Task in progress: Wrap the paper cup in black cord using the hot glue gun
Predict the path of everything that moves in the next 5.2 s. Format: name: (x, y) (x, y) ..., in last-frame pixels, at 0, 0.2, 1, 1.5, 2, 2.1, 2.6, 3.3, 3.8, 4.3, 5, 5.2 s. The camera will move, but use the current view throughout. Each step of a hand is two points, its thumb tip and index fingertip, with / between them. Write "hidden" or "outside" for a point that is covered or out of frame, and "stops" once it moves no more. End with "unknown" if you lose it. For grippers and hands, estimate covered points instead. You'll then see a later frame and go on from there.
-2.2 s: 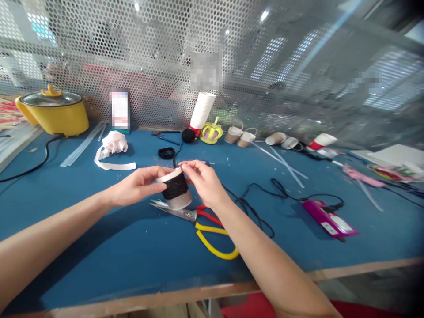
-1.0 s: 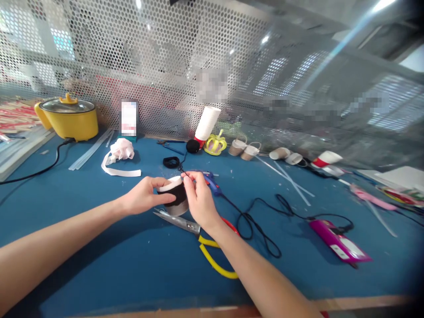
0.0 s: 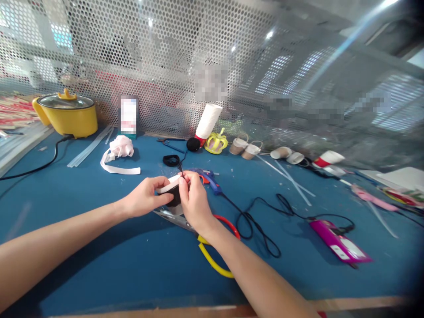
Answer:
black cord bundle: (172, 161) (172, 160) (171, 161) (171, 162) (169, 161) (169, 163) (160, 142) (166, 145) stops
blue hot glue gun: (209, 178) (209, 178) (209, 178) (209, 178) (209, 178) (209, 178) (209, 178) (202, 175) (215, 165) (207, 191) (203, 194) (202, 195)
left hand: (172, 196)/(167, 197) (171, 195)/(165, 196) (173, 195)/(169, 196) (173, 190)/(169, 195) (171, 195)/(168, 198) (172, 195)/(169, 198) (172, 195)/(170, 198) (172, 195)/(168, 198) (172, 193)/(168, 196) (171, 187)/(166, 190) stops
right hand: (182, 179)/(181, 178) (182, 180)/(181, 178) (181, 179)/(180, 182) (178, 182)/(177, 183) (172, 164)/(176, 167) (165, 153)/(169, 155) (147, 121)/(149, 123) (206, 182)/(207, 178) (210, 176)/(210, 172) (201, 199)/(206, 210) (199, 200)/(198, 203) (199, 202)/(198, 203)

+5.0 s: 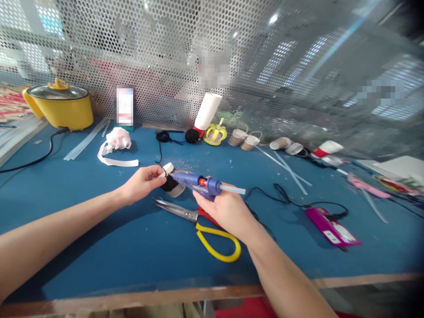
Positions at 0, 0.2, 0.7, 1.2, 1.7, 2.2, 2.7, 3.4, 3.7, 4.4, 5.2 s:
blue hot glue gun: (201, 184) (200, 185) (204, 181) (201, 183) (202, 182) (200, 185) (205, 179) (208, 177) (209, 177) (209, 175) (205, 181)
left hand: (169, 179)/(164, 181) (169, 179)/(164, 181) (167, 179)/(171, 171) (167, 180)/(171, 169) (168, 181)/(173, 168) stops
right hand: (197, 190)/(196, 193) (197, 192)/(196, 193) (199, 187)/(198, 192) (198, 190)/(194, 191) (199, 190)/(197, 192) (198, 192)/(199, 196) (200, 189)/(205, 199) (202, 187)/(206, 197) (201, 187)/(206, 197) (203, 184)/(208, 197) (200, 189)/(204, 199)

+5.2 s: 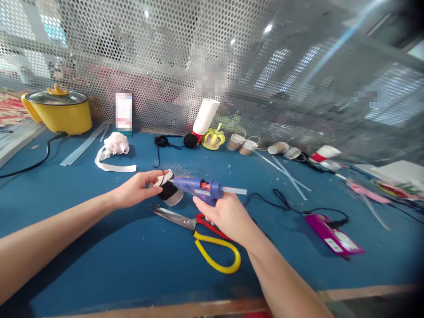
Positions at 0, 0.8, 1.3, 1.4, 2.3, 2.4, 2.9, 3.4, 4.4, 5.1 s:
paper cup wrapped in black cord: (170, 188) (171, 189) (171, 188) (170, 188) (170, 189) (169, 188) (173, 194) (177, 198) (171, 199) (172, 198)
blue hot glue gun: (201, 188) (207, 179) (214, 162) (212, 158) (206, 175) stops
left hand: (163, 189)/(172, 172) (163, 188)/(169, 170) (163, 189)/(171, 171) (163, 189)/(171, 170) (163, 189)/(170, 166) (161, 186)/(167, 162) (164, 189)/(172, 158) (167, 192)/(175, 156) (174, 199)/(169, 201) (171, 202)/(172, 201)
right hand: (197, 196)/(201, 207) (198, 190)/(203, 201) (207, 169)/(209, 170) (207, 165)/(207, 172) (165, 172)/(164, 178) (173, 169)/(173, 174) (187, 169)/(187, 174) (186, 173)/(187, 179) (178, 179)/(177, 182) (179, 180)/(176, 180)

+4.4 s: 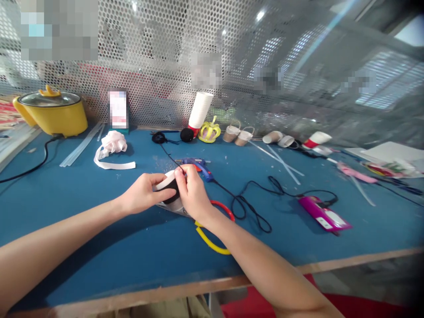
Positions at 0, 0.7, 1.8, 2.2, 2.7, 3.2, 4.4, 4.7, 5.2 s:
paper cup wrapped in black cord: (172, 191) (173, 190) (176, 187) (174, 183) stops
blue hot glue gun: (201, 168) (201, 168) (201, 168) (201, 168) (202, 148) (200, 174) (197, 180) (199, 177) (205, 175)
left hand: (175, 191)/(171, 193) (173, 193)/(173, 193) (169, 188)/(166, 195) (167, 182)/(163, 189) (165, 181)/(162, 188) (165, 179)/(162, 186) (165, 180)/(161, 187) (166, 181)/(160, 187) (167, 183)/(161, 188)
right hand: (178, 171)/(177, 175) (178, 173)/(176, 173) (158, 156)/(162, 160) (189, 138)/(191, 148) (203, 163)/(206, 155) (194, 185)/(196, 192) (195, 189)/(197, 192) (198, 187)/(199, 194) (199, 185)/(200, 194)

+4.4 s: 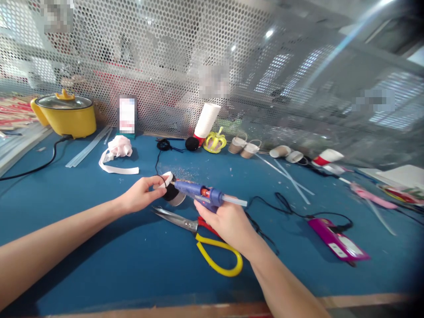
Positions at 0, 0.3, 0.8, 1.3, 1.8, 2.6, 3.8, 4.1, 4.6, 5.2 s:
blue hot glue gun: (201, 193) (203, 190) (208, 189) (209, 186) (209, 188) (206, 193) (208, 185) (208, 187) (204, 196) (207, 182)
right hand: (197, 201)/(200, 204) (201, 199)/(202, 206) (202, 198)/(203, 206) (202, 196)/(204, 206) (201, 196)/(204, 206) (200, 202)/(202, 212) (200, 195)/(205, 206) (201, 197)/(204, 206) (199, 206)/(204, 217) (199, 192)/(203, 203)

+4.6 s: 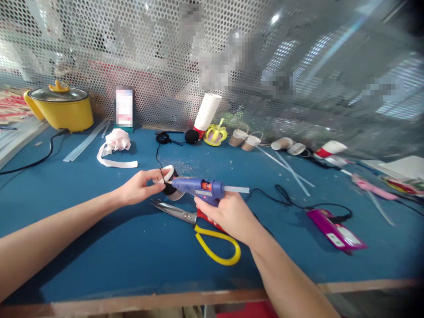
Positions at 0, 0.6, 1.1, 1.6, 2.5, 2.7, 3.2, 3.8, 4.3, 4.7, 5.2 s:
paper cup wrapped in black cord: (172, 184) (174, 184) (173, 184) (171, 182) (173, 184) (175, 186) (177, 190) (178, 190) (175, 188) stops
blue hot glue gun: (203, 188) (207, 174) (215, 160) (196, 164) hidden hidden hidden (202, 171) stops
left hand: (166, 185)/(160, 190) (166, 185)/(158, 191) (166, 185)/(159, 190) (165, 189)/(162, 194) (167, 182)/(170, 184) (168, 185)/(174, 185) (168, 186)/(178, 185) (168, 187)/(174, 191) (171, 192)/(173, 187) (170, 190)/(165, 194) (170, 191)/(167, 194)
right hand: (197, 198)/(203, 209) (198, 184)/(202, 195) (205, 168)/(206, 173) (194, 163)/(201, 168) (181, 164)/(181, 166) (182, 165)/(182, 164) (185, 166)/(185, 168) (184, 167)/(186, 173) (184, 168)/(185, 173) (178, 175)/(178, 175) (179, 174)/(178, 174)

